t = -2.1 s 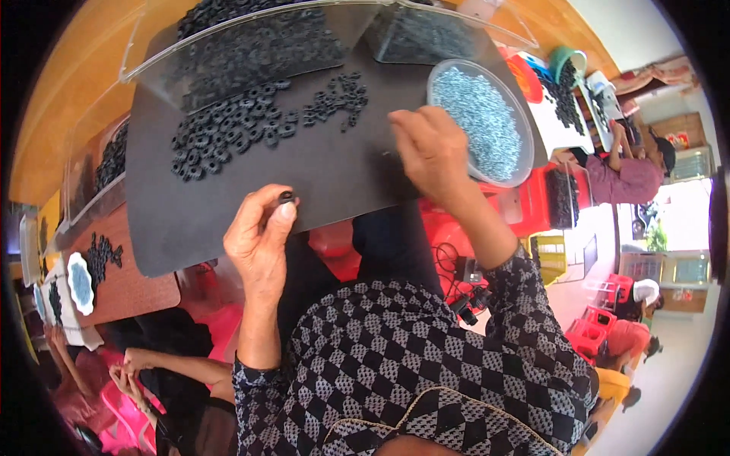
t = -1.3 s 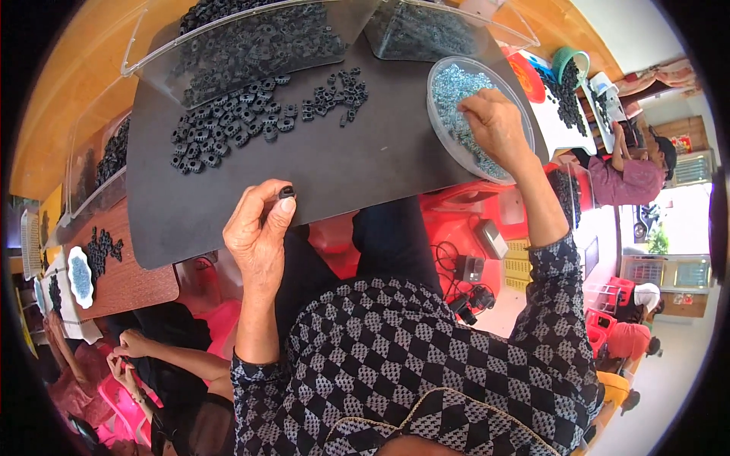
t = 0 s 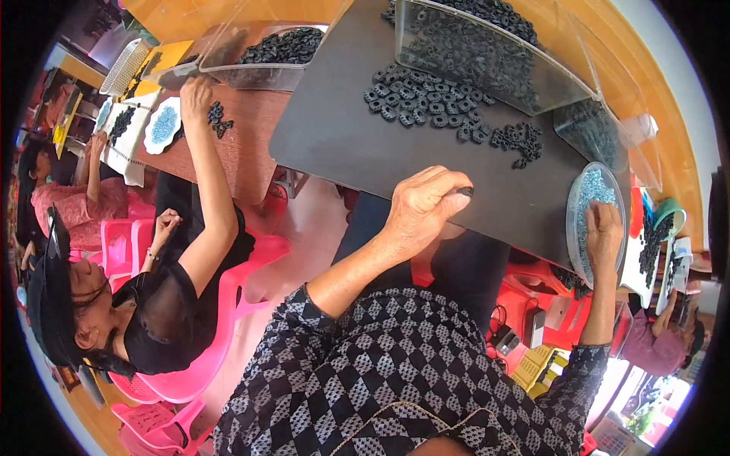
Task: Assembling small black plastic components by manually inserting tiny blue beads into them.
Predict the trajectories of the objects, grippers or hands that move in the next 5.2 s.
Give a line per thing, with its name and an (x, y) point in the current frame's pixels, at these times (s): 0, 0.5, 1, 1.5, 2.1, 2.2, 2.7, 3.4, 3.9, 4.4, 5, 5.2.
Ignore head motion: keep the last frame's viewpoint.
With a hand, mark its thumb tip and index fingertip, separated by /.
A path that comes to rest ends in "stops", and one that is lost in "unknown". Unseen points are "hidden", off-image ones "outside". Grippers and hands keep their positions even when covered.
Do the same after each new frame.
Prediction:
tiny blue spring: hidden hidden (513, 190) (473, 190) (471, 193) (470, 192) (463, 190) (460, 191) (460, 193) (464, 193) hidden hidden
small black plastic insert: (518, 164) (518, 164) (518, 164) (518, 164) (518, 164) (518, 164) (518, 164) (515, 163) (513, 163) (508, 170) (483, 196) (483, 197)
right hand: (591, 212)/(594, 204) (606, 220)/(606, 216) (522, 197)/(522, 185) (482, 194)/(482, 186) (479, 199)/(483, 186) (478, 201)/(480, 187) (481, 207)/(485, 190) (512, 165)/(524, 165) (516, 169)/(522, 161) (513, 174)/(518, 165) (491, 201)/(491, 190) (489, 202)/(491, 194)

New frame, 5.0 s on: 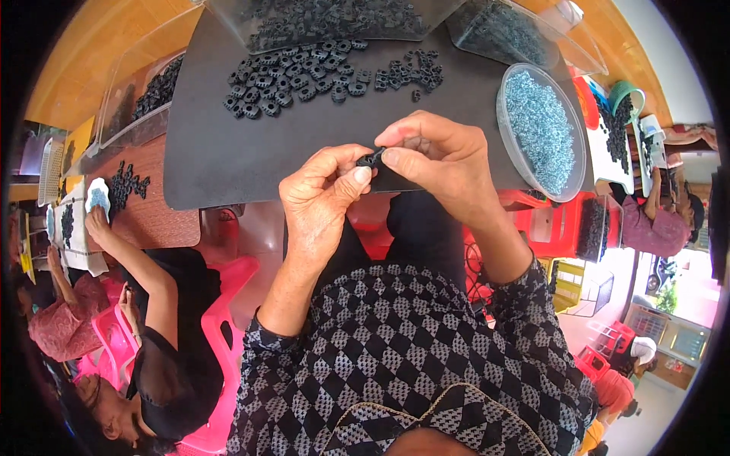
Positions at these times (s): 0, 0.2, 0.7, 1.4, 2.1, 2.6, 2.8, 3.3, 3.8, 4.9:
black oval plastic housing: (366, 162) (368, 164) (366, 162) (367, 171) (368, 181) (372, 182) (373, 181) (369, 172) (368, 174) (382, 175)
small black plastic insert: (378, 154) (376, 157) (378, 155) (375, 165) (373, 177) (378, 179) (378, 179) (372, 168) hidden hidden
left hand: (368, 168)/(368, 154) (368, 171)/(368, 155) (365, 170)/(369, 150) (367, 176)/(370, 158) (371, 185)/(373, 171) (374, 185)/(377, 173) (375, 184)/(376, 172) (363, 177)/(365, 167) (367, 173)/(367, 164) (371, 171)/(382, 174)
right hand: (388, 156)/(384, 144) (386, 159)/(384, 149) (390, 157)/(384, 144) (388, 163)/(384, 154) (386, 177)/(391, 171) (391, 174)/(390, 169) (390, 178)/(385, 172) (382, 191)/(374, 153) (371, 198)/(369, 158) (386, 186)/(388, 162)

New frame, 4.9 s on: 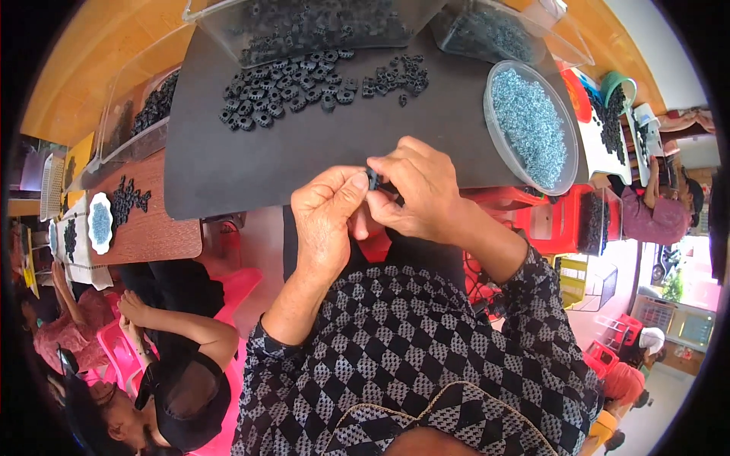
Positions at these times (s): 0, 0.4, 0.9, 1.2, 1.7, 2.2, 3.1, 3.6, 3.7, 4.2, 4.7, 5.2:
black oval plastic housing: (344, 97) (344, 97) (343, 88) (356, 131) (356, 152) (357, 158) (373, 154) (370, 154) (371, 155) (369, 133) (374, 140) (367, 138)
tiny blue spring: hidden hidden hidden hidden hidden hidden (431, 108) (418, 120) (417, 117) (394, 131) (383, 141) (392, 120)
tiny blue spring: hidden hidden hidden hidden hidden hidden (431, 104) (413, 113) (412, 112) (389, 127) (387, 116) (384, 104)
left hand: (361, 176)/(373, 178) (316, 136)/(317, 116) (330, 110)/(335, 99) (346, 139)/(347, 127) (340, 161)/(347, 144) (344, 164)/(345, 151) (367, 163)/(365, 149) (367, 164)/(364, 150) (367, 165)/(364, 150) (371, 145)/(374, 121) (376, 145)/(376, 136) (371, 112)/(370, 101)
right hand: (377, 190)/(377, 166) (490, 53)/(498, 24) (492, 8)/outside (408, 106)/(407, 95) (507, 128)/(507, 124) (501, 137)/(506, 140) (438, 113)/(437, 97) (430, 120)/(431, 108) (422, 120)/(426, 110) (403, 131)/(404, 129) (390, 139)/(389, 142) (401, 122)/(402, 116)

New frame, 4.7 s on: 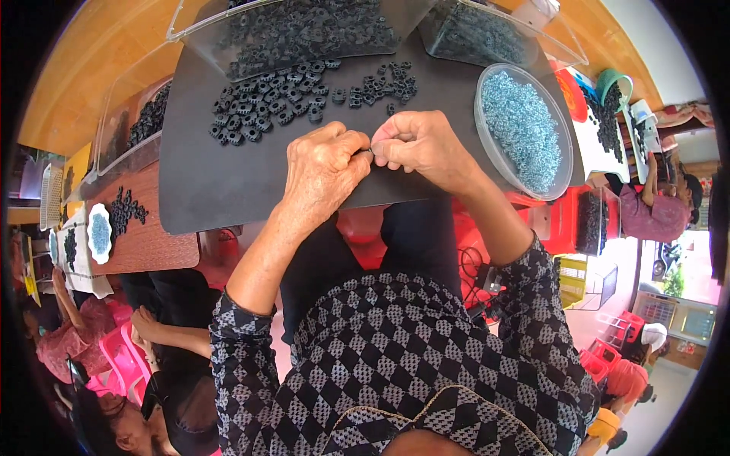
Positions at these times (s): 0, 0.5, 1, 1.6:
black oval plastic housing: (363, 150) (355, 149) (347, 147) (353, 166)
tiny blue spring: (373, 150) (382, 128) (381, 135) (358, 162)
left hand: (366, 154)/(366, 145) (361, 121)/(360, 109) (349, 152)/(348, 135) (355, 173)/(353, 159)
right hand: (380, 149)/(379, 151) (392, 130)/(392, 123) (392, 138)/(391, 129) (372, 162)/(371, 154)

